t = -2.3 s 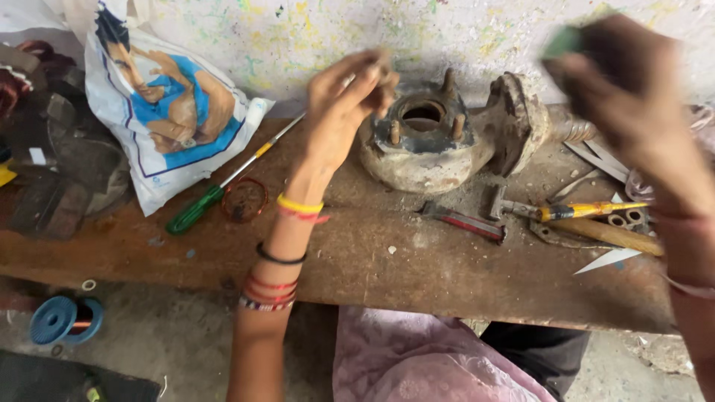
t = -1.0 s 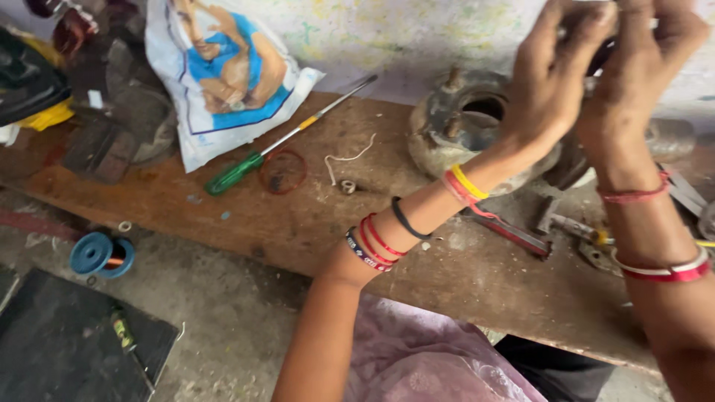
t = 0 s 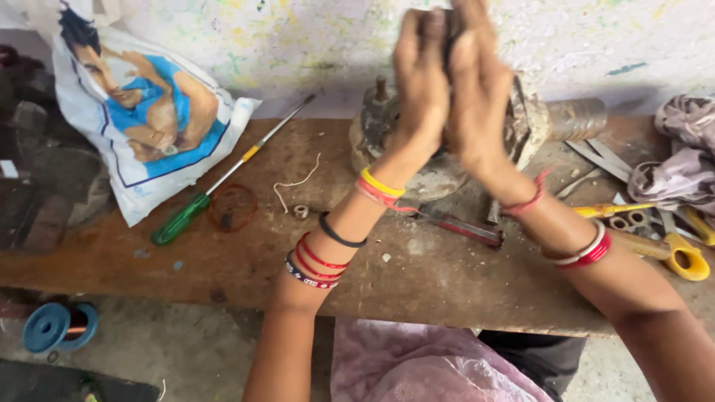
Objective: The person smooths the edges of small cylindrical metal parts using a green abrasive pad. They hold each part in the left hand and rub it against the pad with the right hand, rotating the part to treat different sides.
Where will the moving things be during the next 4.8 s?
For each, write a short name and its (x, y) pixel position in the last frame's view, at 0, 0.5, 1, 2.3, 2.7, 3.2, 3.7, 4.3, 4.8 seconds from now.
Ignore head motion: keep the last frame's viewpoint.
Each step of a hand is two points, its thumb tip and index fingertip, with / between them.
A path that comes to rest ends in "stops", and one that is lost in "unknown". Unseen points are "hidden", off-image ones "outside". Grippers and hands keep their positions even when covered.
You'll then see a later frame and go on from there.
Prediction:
small cylindrical metal bushing: hidden hidden hidden hidden (446, 85) (461, 92) (457, 100) (460, 116) (458, 113)
green-backed abrasive pad: (452, 33) (449, 30) (451, 31) (445, 46) (469, 66) (508, 67) (509, 66) (510, 96) (470, 104)
left hand: (434, 19)/(446, 33) (428, 19)/(437, 33) (428, 27)/(437, 47) (429, 65)/(442, 76) (427, 76)/(453, 75) (454, 102)/(460, 76) (465, 116)/(464, 88) (465, 124)/(461, 106) (459, 126)/(458, 110)
right hand: (465, 41)/(461, 1) (456, 81)/(451, 12) (451, 92)/(454, 4) (438, 63)/(436, 21) (512, 19)/(452, 40) (501, 72)/(500, 39) (505, 73)/(501, 38) (511, 103)/(504, 74) (482, 135)/(476, 99)

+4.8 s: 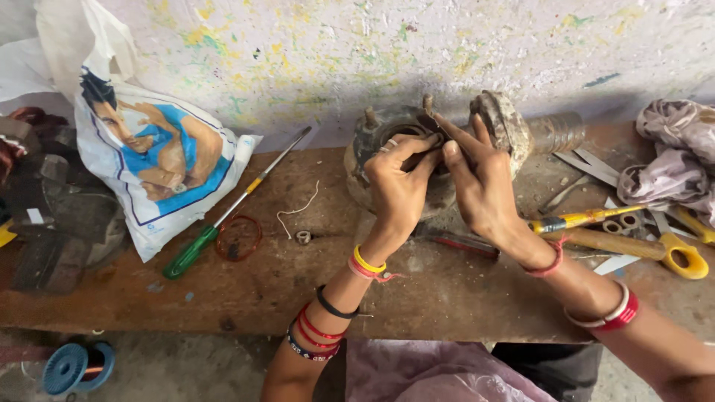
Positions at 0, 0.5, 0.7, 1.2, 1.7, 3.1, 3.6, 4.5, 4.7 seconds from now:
green-backed abrasive pad: (447, 132) (466, 161) (468, 136) hidden hidden (438, 144) (439, 134) (475, 142) (493, 124)
left hand: (439, 151)/(438, 137) (442, 150)/(421, 128) (439, 149)/(409, 131) (433, 151)/(410, 139) (435, 152)/(413, 145) (433, 158)/(403, 115) stops
right hand: (460, 159)/(453, 127) (468, 172)/(459, 133) (473, 156)/(459, 120) (441, 167)/(429, 136) (439, 165)/(428, 128) (446, 173)/(430, 147) (451, 162)/(437, 147) (475, 160)/(462, 139) (503, 138)/(489, 116)

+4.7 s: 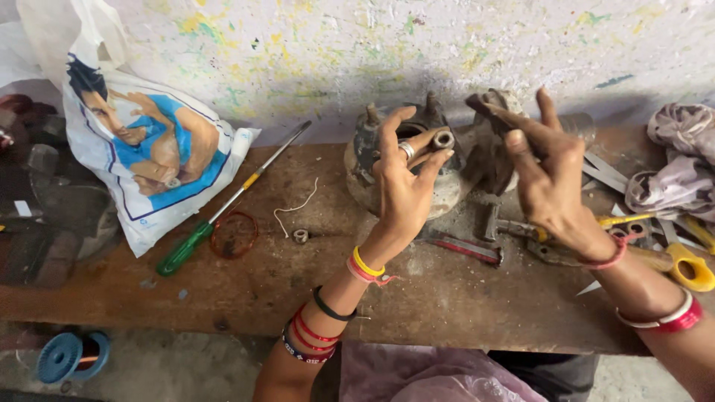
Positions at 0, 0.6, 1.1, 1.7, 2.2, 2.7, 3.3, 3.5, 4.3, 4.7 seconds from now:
green-backed abrasive pad: (498, 121) (446, 147) (447, 128) (484, 118) (454, 123) (465, 151) (453, 137) (475, 159) (479, 140) (477, 139)
left hand: (443, 150)/(409, 108) (441, 149)/(401, 100) (445, 150)/(406, 100) (449, 147)/(445, 126) stops
right hand: (509, 134)/(494, 111) (455, 158)/(443, 141) (465, 158)/(453, 150) (504, 122)/(483, 105) (463, 148)/(454, 120) (460, 155)/(453, 116) (459, 162)/(455, 121) (489, 181)/(481, 144) (494, 162)/(488, 124) (488, 162)/(485, 123)

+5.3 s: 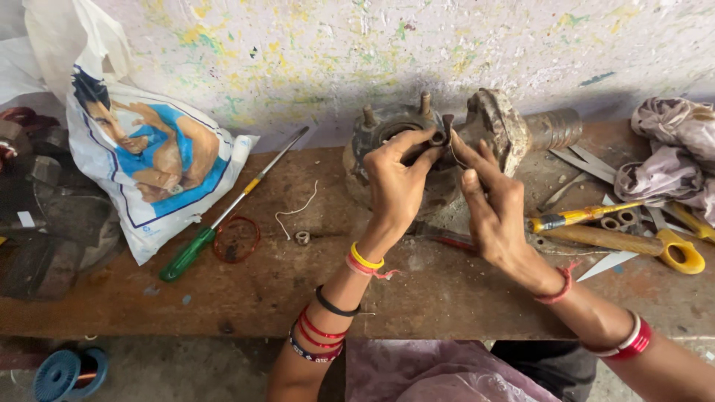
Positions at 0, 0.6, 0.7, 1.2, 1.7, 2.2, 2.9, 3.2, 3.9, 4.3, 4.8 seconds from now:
green-backed abrasive pad: (452, 145) (444, 137) (447, 145) (440, 128) (496, 121) (449, 131) (445, 127) (471, 108) (455, 148) (441, 134) (500, 120)
right hand: (463, 164)/(456, 128) (451, 155)/(444, 118) (449, 158)/(443, 120) (451, 156)/(443, 120) (516, 146)/(506, 118) (459, 159)/(456, 123) (454, 145)/(443, 114) (493, 126)/(481, 101) (458, 164)/(455, 130) (448, 156)/(441, 119) (509, 127)/(491, 106)

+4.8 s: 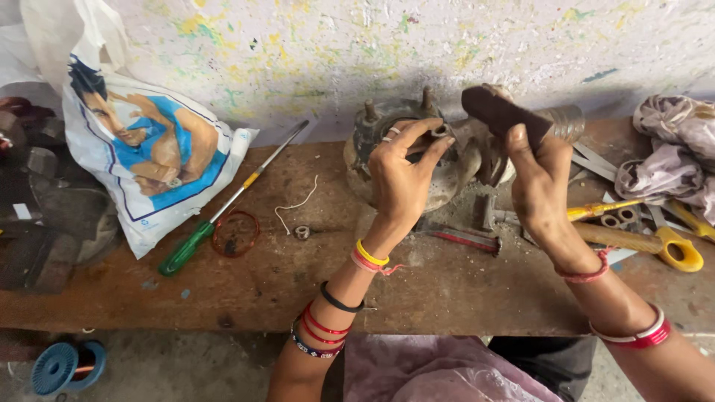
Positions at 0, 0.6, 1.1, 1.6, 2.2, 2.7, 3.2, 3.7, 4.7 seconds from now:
small cylindrical metal bushing: (439, 131) hidden hidden hidden hidden (446, 134) (442, 134) (443, 134) (450, 145)
green-backed abrasive pad: (505, 116) (453, 140) (441, 141) (442, 149) (448, 124) (510, 110) (480, 126) (478, 137) (483, 143)
left hand: (447, 140)/(438, 122) (440, 144)/(416, 93) (437, 140)/(404, 87) (439, 144)/(405, 92) (439, 145)/(405, 93) (450, 144)/(424, 95) (446, 144)/(428, 102) (446, 146)/(430, 103) (449, 144)/(454, 125)
right hand: (514, 123)/(496, 102) (455, 166)/(443, 127) (454, 159)/(437, 122) (455, 167)/(436, 131) (465, 171)/(445, 132) (515, 126)/(507, 98) (492, 155)/(480, 122) (484, 164)/(473, 129) (485, 164)/(474, 130)

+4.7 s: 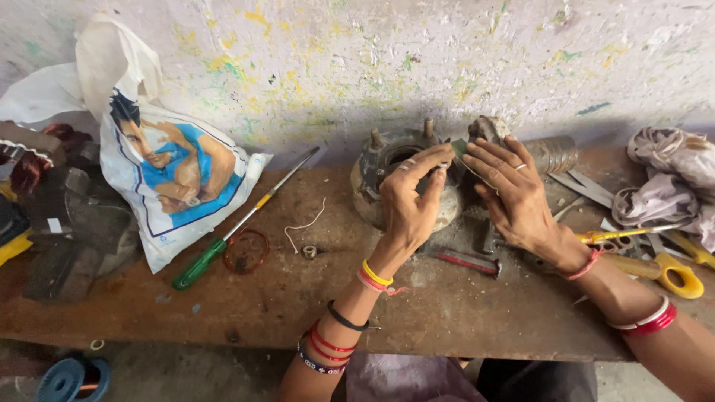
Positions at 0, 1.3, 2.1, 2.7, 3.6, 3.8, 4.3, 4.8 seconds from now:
green-backed abrasive pad: (474, 163) (468, 154) stops
left hand: (442, 163)/(446, 146) (446, 161)/(440, 151) (442, 161)/(433, 139) (444, 166)/(438, 151) (440, 167)/(423, 138) (448, 168)/(427, 140) (447, 169)/(423, 142) (440, 166)/(432, 150)

